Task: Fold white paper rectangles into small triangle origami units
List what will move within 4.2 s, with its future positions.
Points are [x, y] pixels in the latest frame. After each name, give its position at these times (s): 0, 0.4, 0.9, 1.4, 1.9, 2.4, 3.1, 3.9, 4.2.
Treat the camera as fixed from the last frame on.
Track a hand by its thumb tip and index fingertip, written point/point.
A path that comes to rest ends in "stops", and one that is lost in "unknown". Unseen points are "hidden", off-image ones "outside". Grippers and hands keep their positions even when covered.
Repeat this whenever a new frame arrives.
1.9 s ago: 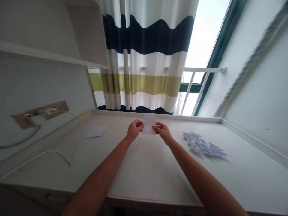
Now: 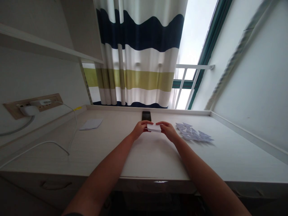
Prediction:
right hand: [159, 125]/[157, 124] [156, 127]/[156, 124] [154, 129]/[154, 128] [156, 126]/[158, 126] [155, 127]/[157, 126] [156, 125]/[157, 126] [155, 127]/[156, 128] [158, 124]/[159, 125] [159, 123]/[160, 124]

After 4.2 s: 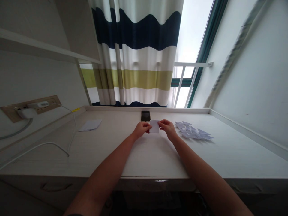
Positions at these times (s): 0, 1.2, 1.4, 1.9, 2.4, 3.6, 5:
left hand: [153, 126]/[152, 128] [151, 125]/[153, 122] [150, 124]/[153, 122] [154, 127]/[153, 125] [154, 127]/[153, 129] [154, 127]/[154, 129] [153, 129]/[152, 128]
right hand: [158, 122]/[159, 124] [157, 125]/[156, 123] [158, 124]/[156, 122] [154, 126]/[154, 125] [153, 126]/[155, 128] [154, 126]/[154, 128] [155, 124]/[154, 124]

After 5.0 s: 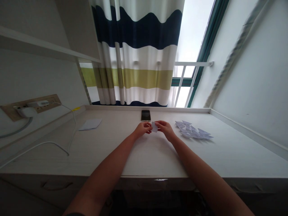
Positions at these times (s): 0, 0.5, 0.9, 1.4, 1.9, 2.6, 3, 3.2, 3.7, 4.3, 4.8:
white paper sheet: [154, 127] [154, 126] [152, 128] [152, 127] [152, 129] [151, 130] [149, 129] [148, 129] [148, 129] [149, 126] [151, 127]
left hand: [153, 128]/[152, 128] [153, 125]/[152, 127] [154, 125]/[154, 126] [155, 126]/[154, 124] [151, 127]/[151, 125] [150, 125]/[149, 127] [150, 124]/[149, 125] [149, 124]/[149, 124] [149, 123]/[149, 123] [153, 126]/[151, 123] [154, 130]/[153, 124]
right hand: [155, 123]/[154, 123] [156, 123]/[153, 124] [154, 124]/[153, 123] [155, 124]/[152, 121] [155, 126]/[154, 127] [153, 127]/[154, 126] [154, 127]/[151, 127] [153, 128]/[150, 128] [152, 128]/[149, 128] [152, 127]/[149, 127] [154, 125]/[153, 126]

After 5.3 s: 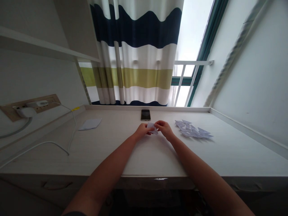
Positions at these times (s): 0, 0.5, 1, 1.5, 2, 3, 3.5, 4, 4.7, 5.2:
left hand: [155, 129]/[154, 128] [154, 127]/[153, 126] [154, 125]/[152, 124] [155, 127]/[153, 125] [154, 124]/[154, 124] [153, 125]/[155, 122] [154, 124]/[155, 124] [155, 126]/[155, 125] [154, 126]/[153, 124] [154, 126]/[152, 125]

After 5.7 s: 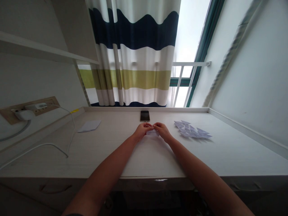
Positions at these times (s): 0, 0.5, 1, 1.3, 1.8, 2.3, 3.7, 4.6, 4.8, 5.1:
white paper sheet: [152, 131] [152, 131] [153, 131] [153, 131] [153, 131] [152, 131] [150, 129] [151, 126] stops
left hand: [155, 128]/[152, 126] [155, 127]/[151, 127] [155, 127]/[152, 130] [155, 127]/[153, 130] [155, 127]/[150, 132] [155, 127]/[152, 132] [151, 122]/[151, 128] stops

